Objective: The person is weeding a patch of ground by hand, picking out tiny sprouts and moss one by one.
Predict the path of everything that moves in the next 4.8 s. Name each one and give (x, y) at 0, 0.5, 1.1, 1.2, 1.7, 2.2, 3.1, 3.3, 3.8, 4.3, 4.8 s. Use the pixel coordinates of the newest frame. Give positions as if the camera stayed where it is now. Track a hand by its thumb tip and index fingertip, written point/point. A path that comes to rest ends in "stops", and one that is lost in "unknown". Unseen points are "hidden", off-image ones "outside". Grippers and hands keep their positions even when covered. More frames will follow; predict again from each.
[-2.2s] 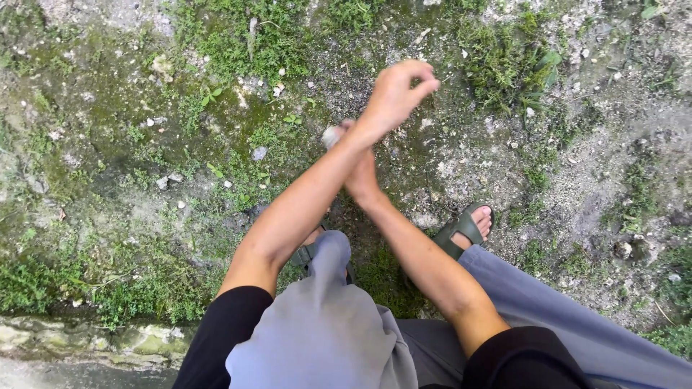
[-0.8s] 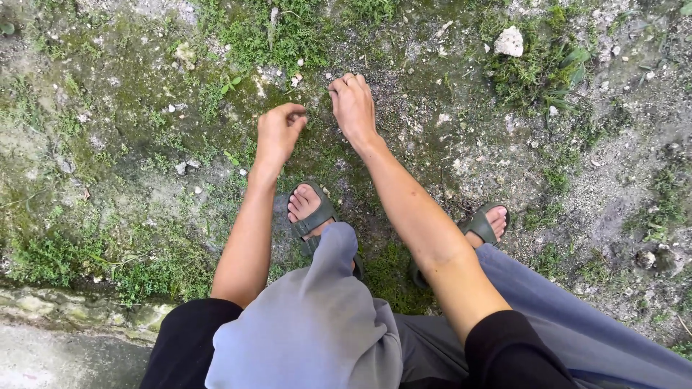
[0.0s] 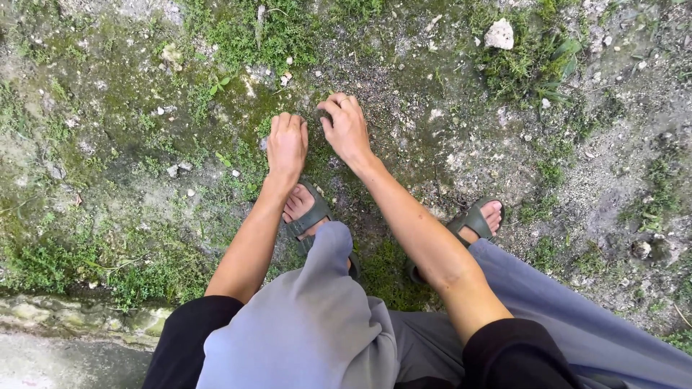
left hand: (305, 125)/(302, 125) (307, 113)/(307, 111) (369, 73)/(375, 62) (363, 62)/(365, 45) (354, 65)/(372, 39) (369, 60)/(370, 56) (364, 59)/(365, 56) (364, 61)/(366, 55) (364, 72)/(366, 65) (344, 56)/(342, 47) (341, 55)/(339, 48)
right hand: (324, 121)/(319, 112) (311, 115)/(307, 112) (423, 59)/(418, 57) (472, 48)/(469, 46) (391, 74)/(396, 56) (373, 61)/(373, 55) (371, 60)/(370, 55) (371, 61)/(372, 54) (373, 70)/(373, 61) (368, 56)/(380, 53) (372, 54)/(375, 56)

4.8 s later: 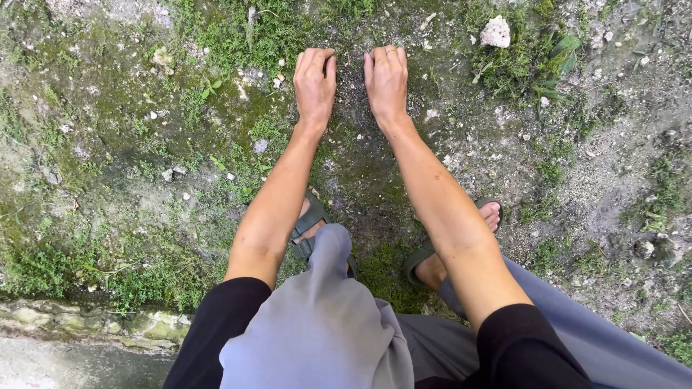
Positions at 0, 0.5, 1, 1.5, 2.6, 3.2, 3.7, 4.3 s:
left hand: (333, 58)/(331, 51) (337, 57)/(335, 50) (333, 56)/(332, 50) (348, 56)/(347, 52) (400, 111)/(403, 92) (383, 99)/(385, 93) (359, 84)/(365, 78) (319, 2)/(321, 3)
right hand: (364, 56)/(368, 59) (360, 59)/(372, 54) (364, 60)/(368, 59) (438, 68)/(437, 69) (412, 105)/(413, 95) (482, 64)/(479, 58) (407, 68)/(409, 57) outside

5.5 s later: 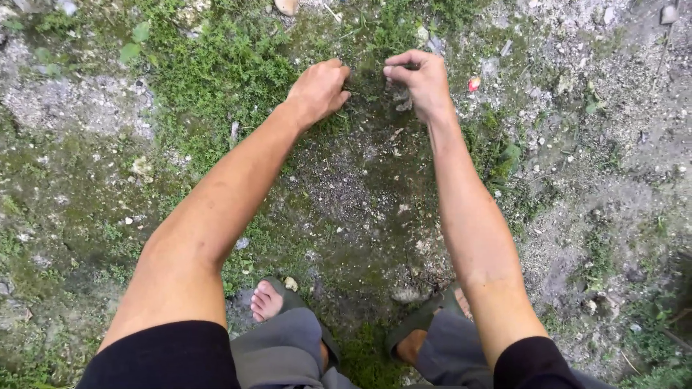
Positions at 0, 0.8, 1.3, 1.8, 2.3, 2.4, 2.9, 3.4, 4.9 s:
left hand: (345, 98)/(340, 90) (350, 96)/(355, 95) (322, 76)/(330, 86) (329, 105)/(340, 92) (321, 104)/(339, 109) (320, 106)/(334, 107) (349, 118)/(341, 80) (335, 90)/(344, 95) (332, 107)/(328, 84)
right hand: (387, 72)/(387, 65) (450, 153)/(449, 142) (379, 119)/(376, 93) (388, 93)/(362, 95) (370, 92)/(359, 94) (368, 89)/(356, 88) (382, 92)/(358, 84) (378, 97)/(362, 91) (374, 54)/(357, 56)

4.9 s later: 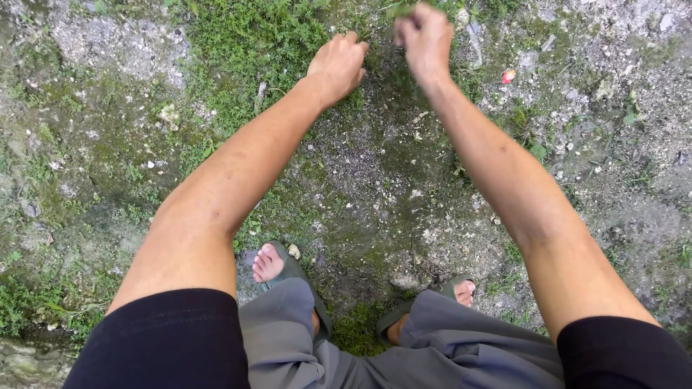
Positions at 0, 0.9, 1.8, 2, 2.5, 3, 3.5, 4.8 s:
small tuft of green weeds: (401, 11) (376, 63) (400, 45) (404, 80) (455, 119) (460, 134) hidden hidden
left hand: (360, 75)/(359, 52) (327, 42)/(341, 46) (337, 53)/(348, 69) (343, 58)/(359, 68) (334, 115)/(352, 111) (340, 102)/(343, 115) (435, 154)/(443, 161) (354, 90)/(361, 88)
right hand: (410, 23)/(392, 23) (397, 61)/(370, 61) (391, 54)/(392, 46) (401, 88)/(398, 86) (458, 135)/(454, 132) (476, 147)/(476, 137) (467, 90)/(461, 93) (355, 96)/(355, 88)

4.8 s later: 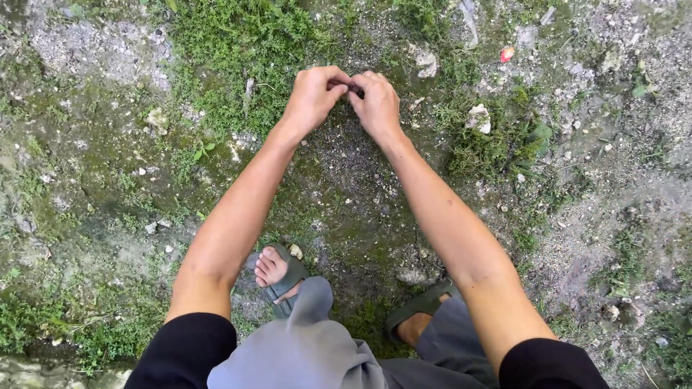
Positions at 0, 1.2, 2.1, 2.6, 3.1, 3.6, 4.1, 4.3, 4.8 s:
left hand: (345, 89)/(352, 86) (329, 87)/(335, 94) (342, 64)/(343, 33) (332, 57)/(323, 35) (316, 33)/(318, 48) (316, 41)/(322, 54) (334, 45)/(327, 40) (331, 56)/(332, 39) (324, 44)/(328, 41)
right hand: (346, 95)/(346, 87) (343, 103)/(348, 89) (381, 82)/(379, 84) (371, 84)/(370, 84) stops

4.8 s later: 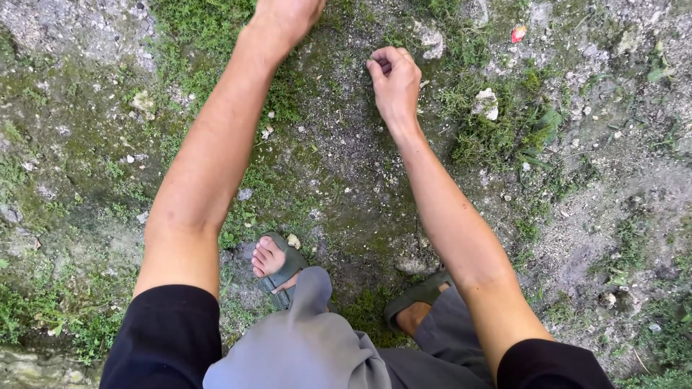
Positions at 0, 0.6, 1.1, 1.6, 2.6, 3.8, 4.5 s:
left hand: (323, 21)/(328, 17) (305, 22)/(317, 10) (315, 10)/(312, 12) (311, 21)/(308, 20) (330, 24)/(334, 14) (327, 17)/outside (343, 21)/(347, 14)
right hand: (370, 63)/(369, 62) (363, 56)/(361, 52) (330, 35)/(332, 10) (339, 20)/(340, 16) (374, 21)/(368, 10) unknown

